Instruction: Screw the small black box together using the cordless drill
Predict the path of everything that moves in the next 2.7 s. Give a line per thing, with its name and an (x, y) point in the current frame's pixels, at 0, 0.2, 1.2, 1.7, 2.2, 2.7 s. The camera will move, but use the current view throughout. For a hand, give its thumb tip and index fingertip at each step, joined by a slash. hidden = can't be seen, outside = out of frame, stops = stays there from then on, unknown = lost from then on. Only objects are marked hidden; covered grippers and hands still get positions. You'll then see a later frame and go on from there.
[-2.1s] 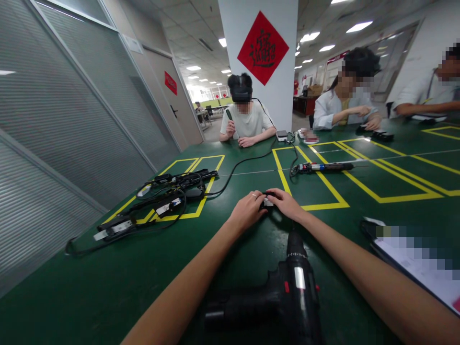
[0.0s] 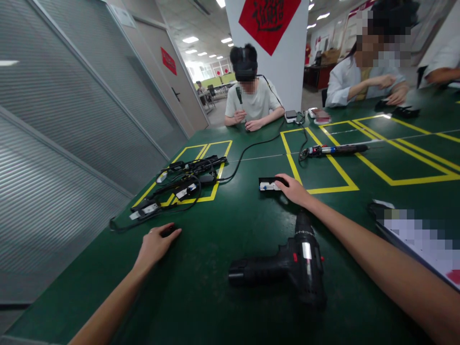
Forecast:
small black box housing: (272, 182) (273, 182) (271, 185) (254, 201) (208, 217) (117, 249)
white breaker module: (270, 186) (270, 186) (271, 182) (257, 195) (274, 176) (245, 206)
left hand: (179, 227)/(177, 223) (176, 234)/(166, 226) (271, 188)/(272, 179) (254, 205)/(253, 200) unknown
right hand: (278, 182)/(276, 177) (278, 182)/(276, 177) (277, 185)/(273, 178) (265, 194)/(262, 191) (279, 176)/(277, 173) (255, 206)/(250, 203)

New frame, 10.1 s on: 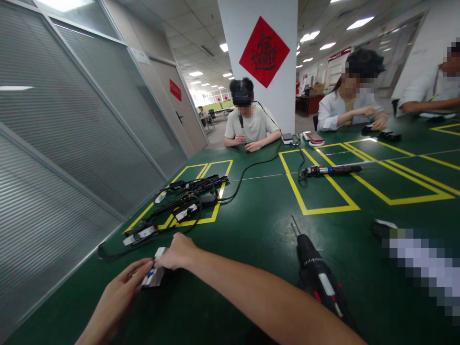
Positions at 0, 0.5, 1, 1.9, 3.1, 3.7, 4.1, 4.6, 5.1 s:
black cordless drill: (322, 291) (322, 291) (322, 291) (322, 291) (233, 238) (223, 248) (226, 245) (230, 249) (230, 248)
small black box housing: (156, 276) (251, 211) (278, 201) stops
white breaker module: (155, 268) (259, 213) (282, 203) (278, 203) stops
left hand: (152, 261)/(154, 259) (252, 210)/(254, 204) (280, 198)/(282, 192) (300, 301)/(294, 262) (243, 260)/(254, 243) (235, 264)/(244, 246) (236, 263)/(243, 241) (242, 268)/(247, 245) (243, 266)/(252, 247)
right hand: (154, 271)/(175, 241) (254, 222)/(255, 207) (280, 207)/(281, 191) stops

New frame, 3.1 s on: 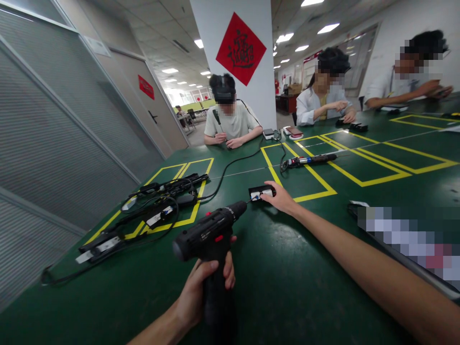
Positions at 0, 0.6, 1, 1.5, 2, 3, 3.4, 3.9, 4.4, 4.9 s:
black cordless drill: (208, 236) (196, 247) (200, 245) (205, 248) (204, 246) (203, 245) (210, 244) (217, 247) (218, 241) (219, 238)
left hand: (220, 257)/(233, 238) (210, 263)/(223, 243) (211, 262)/(222, 238) (218, 267)/(226, 241) (219, 264)/(230, 243) (224, 257)/(224, 239) (231, 260)/(227, 240) (235, 263)/(237, 258) (236, 257)/(236, 241) (236, 254)/(236, 237)

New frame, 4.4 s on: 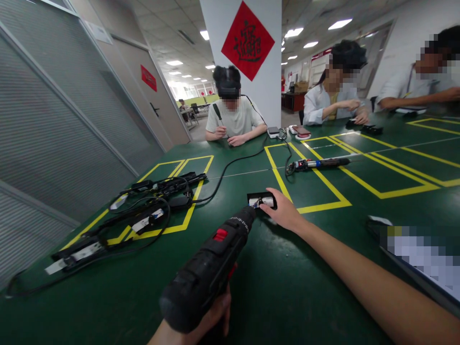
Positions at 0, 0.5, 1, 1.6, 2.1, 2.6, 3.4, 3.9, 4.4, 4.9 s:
black cordless drill: (210, 265) (212, 260) (213, 260) (215, 259) (215, 257) (215, 258) (215, 258) (212, 255) stops
left hand: (231, 293)/(233, 264) (232, 286)/(233, 258) (232, 287)/(238, 267) (232, 283)/(235, 290) (232, 283)/(231, 304) (232, 281)/(229, 314) (233, 284)/(234, 254) (228, 277)/(234, 267) (226, 276)/(229, 305) (226, 276)/(226, 307)

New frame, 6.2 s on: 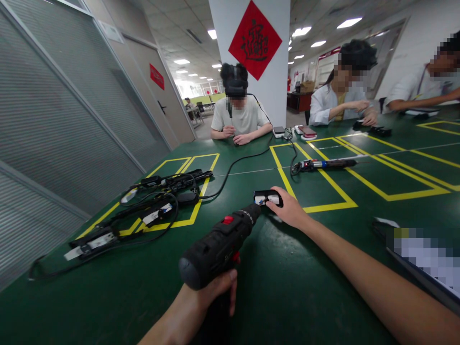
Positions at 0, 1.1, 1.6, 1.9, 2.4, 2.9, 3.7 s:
left hand: (236, 269)/(234, 300) (235, 269)/(235, 299) (236, 268)/(239, 293) (236, 270)/(234, 304) (235, 268)/(235, 299) (236, 268)/(235, 302) (235, 268)/(244, 275)

